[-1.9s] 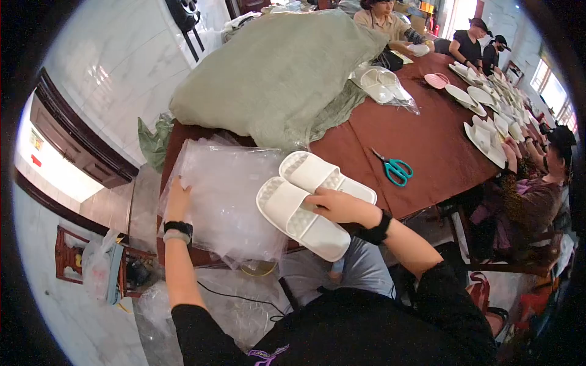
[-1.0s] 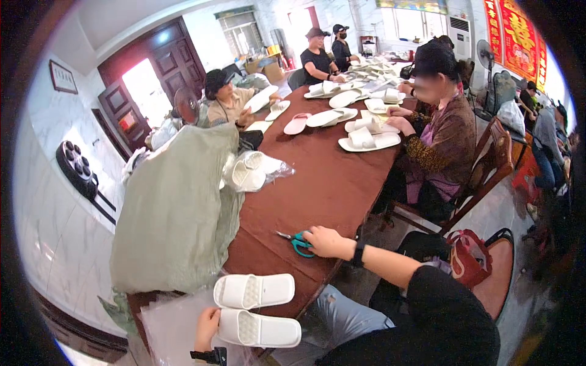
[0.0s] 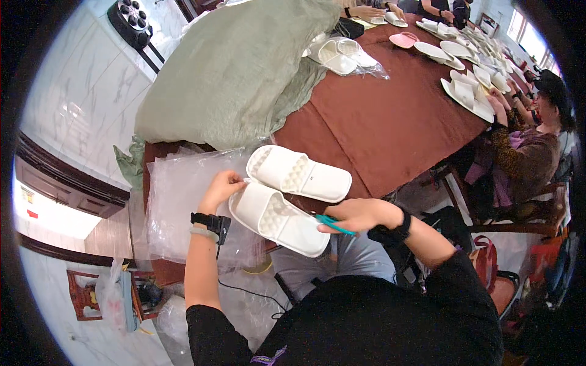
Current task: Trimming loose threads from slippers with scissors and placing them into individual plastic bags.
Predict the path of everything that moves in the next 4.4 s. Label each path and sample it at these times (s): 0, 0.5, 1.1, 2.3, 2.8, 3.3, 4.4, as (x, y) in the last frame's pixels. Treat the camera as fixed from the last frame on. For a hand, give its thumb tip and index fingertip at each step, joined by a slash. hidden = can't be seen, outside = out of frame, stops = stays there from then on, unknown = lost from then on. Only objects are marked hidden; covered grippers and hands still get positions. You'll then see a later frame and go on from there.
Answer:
teal-handled scissors: (331, 223) (353, 214) (330, 208) (368, 148) stops
white slipper: (299, 174) (299, 174) (299, 174) (286, 171) (288, 167) (293, 170) (349, 163)
left hand: (243, 185)/(242, 183) (186, 182)/(183, 177) (239, 182)/(234, 180) (230, 185)/(229, 183) (237, 181)/(235, 172) (154, 268)/(159, 262) (209, 217)/(209, 208)
right hand: (319, 230)/(341, 229) (349, 224)/(346, 212) (311, 213)/(340, 221) (284, 204)/(272, 184) (274, 201)/(258, 176) (272, 202)/(257, 177) (361, 179)/(349, 176)

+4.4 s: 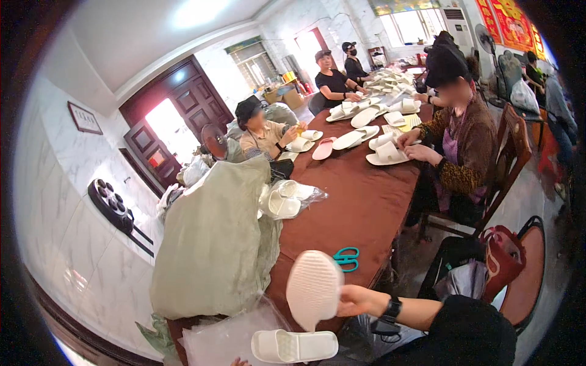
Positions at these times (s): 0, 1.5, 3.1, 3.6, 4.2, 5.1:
white slipper: (314, 289) (347, 346) (326, 157) stops
white slipper: (294, 347) (296, 364) hidden hidden hidden hidden
white slipper: (291, 191) (291, 191) (276, 223) (248, 279) (266, 318) (311, 273)
white slipper: (281, 205) (281, 205) (276, 239) (264, 320) (288, 346) (313, 308)
clear plastic bag: (291, 199) (291, 199) (270, 220) (254, 293) (282, 333) (242, 351)
left hand: outside/(242, 360) outside/(288, 361) outside/(259, 364) outside (247, 353)/(245, 353) (198, 360)/(184, 352)
right hand: (332, 292)/(322, 296) (339, 318)/(329, 332) (260, 175)/(256, 171) (267, 219)/(261, 215) (292, 329)/(282, 330) (317, 295)/(318, 295)

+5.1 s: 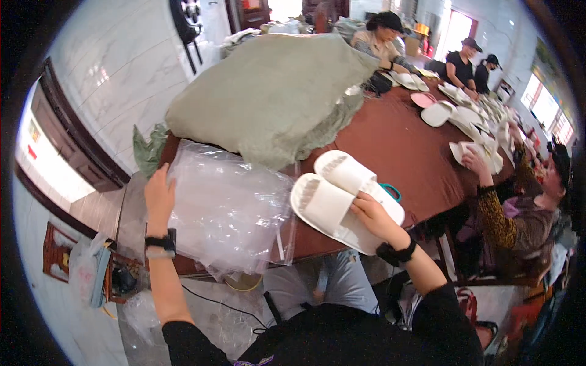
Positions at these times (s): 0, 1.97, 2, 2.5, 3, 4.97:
teal-handled scissors: (391, 191) (346, 256) (343, 256) (340, 234) (370, 193) (386, 189)
white slipper: (357, 183) (305, 202) (305, 202) (305, 202) (305, 202) (348, 275)
white slipper: (335, 214) (284, 231) (283, 232) (280, 240) (280, 240) (297, 258)
left hand: (180, 185)/(171, 169) (289, 248)/(292, 243) (287, 250)/(290, 245) (240, 268)/(241, 265) (229, 279)/(229, 277) (278, 259)/(285, 250)
right hand: (354, 207)/(352, 207) (351, 248)/(330, 261) (344, 246)/(325, 262) (340, 232)/(329, 237) (376, 195)/(374, 181) (387, 242)/(364, 248)

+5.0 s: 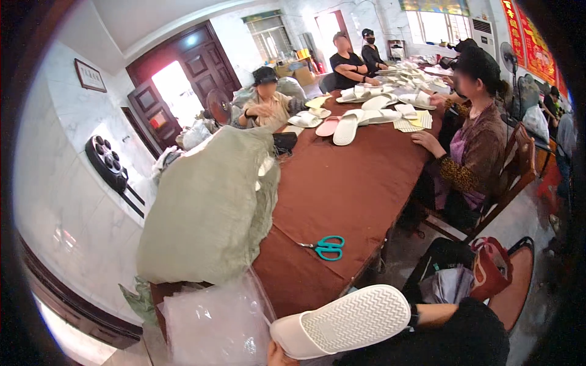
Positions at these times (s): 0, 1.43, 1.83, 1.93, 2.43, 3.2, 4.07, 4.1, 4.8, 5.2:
white slipper: hidden hidden hidden hidden (289, 186) (279, 273) (275, 272) (274, 272) (291, 273) (325, 233)
white slipper: hidden hidden hidden hidden (283, 217) (287, 309) (287, 309) (287, 309) (295, 312) (309, 267)
clear plastic bag: hidden hidden hidden hidden (287, 202) (278, 301) (267, 298) (265, 298) (263, 306) (201, 322)
left hand: (280, 345)/(283, 335) (230, 360)/(213, 352) outside/(218, 359) (231, 365)/(218, 357) (244, 351)/(231, 341) (239, 319)/(225, 311) (245, 322)/(247, 323) (245, 323)/(247, 324) (209, 338)/(213, 336) (160, 344)/(160, 344)
right hand: (366, 274)/(352, 290) (233, 199)/(231, 200) (245, 197)/(243, 195) (242, 179)/(241, 177) (319, 186)/(315, 183) (329, 249)/(328, 233) (308, 257)/(295, 259) (306, 262)/(293, 263) (299, 296)/(300, 295) (331, 247)/(328, 250)

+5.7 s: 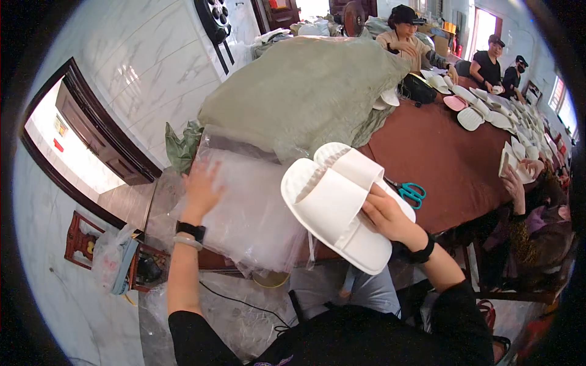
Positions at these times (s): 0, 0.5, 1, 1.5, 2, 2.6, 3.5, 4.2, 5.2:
teal-handled scissors: (407, 192) (407, 192) (412, 189) (428, 208) (440, 250) (383, 240) (435, 196) (409, 197) (409, 197)
white slipper: (363, 176) (384, 186) (372, 206) (372, 206) (372, 206) (372, 206) (372, 206) (370, 204) (422, 258)
white slipper: (335, 216) (352, 214) (346, 231) (339, 230) (341, 233) (342, 229) (339, 231) (339, 231) (344, 227)
clear plastic bag: (240, 201) (300, 176) stops
left hand: (216, 190)/(209, 163) (238, 188)/(229, 169) (352, 234)/(353, 216) (360, 214)/(360, 203) (355, 210)/(352, 208) (345, 213)/(342, 212) (278, 301)/(280, 296) (259, 303)/(267, 289) (314, 202)/(311, 200)
right hand: (363, 204)/(355, 199) (371, 207)/(371, 207) (391, 200)/(391, 193) (421, 221)/(429, 206) (437, 250)/(411, 241) (377, 230)/(359, 254) (432, 202)/(436, 191) (357, 209)/(354, 189) (433, 258)/(427, 248)

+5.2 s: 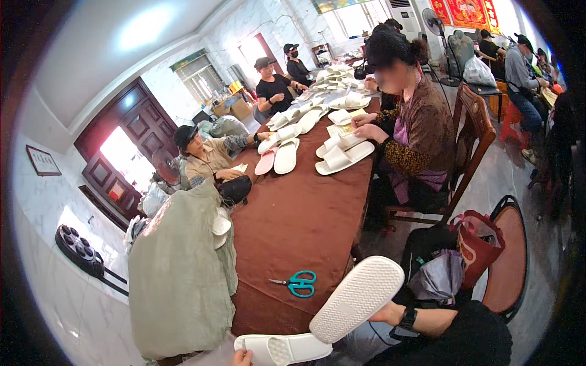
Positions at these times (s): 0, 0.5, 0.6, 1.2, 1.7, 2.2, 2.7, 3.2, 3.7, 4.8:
white slipper: (357, 298) (338, 323) (344, 333) (329, 359) outside outside (281, 364) (263, 165) hidden hidden
white slipper: (282, 349) (269, 365) (279, 365) outside outside outside outside (267, 176) hidden hidden
bagged pair of white slippers: hidden hidden hidden hidden hidden hidden hidden hidden (227, 227) (247, 304)
left hand: (252, 351)/(253, 349) outside outside outside outside outside outside/(240, 359) outside outside outside
right hand: (364, 287)/(351, 289) (354, 304)/(340, 307) (354, 314)/(341, 317) (335, 332)/(324, 337) (294, 347)/(289, 349) (296, 344)/(293, 342) (336, 359)/outside (282, 194)/(272, 194) (233, 222)/(238, 224) (302, 298)/(294, 292)

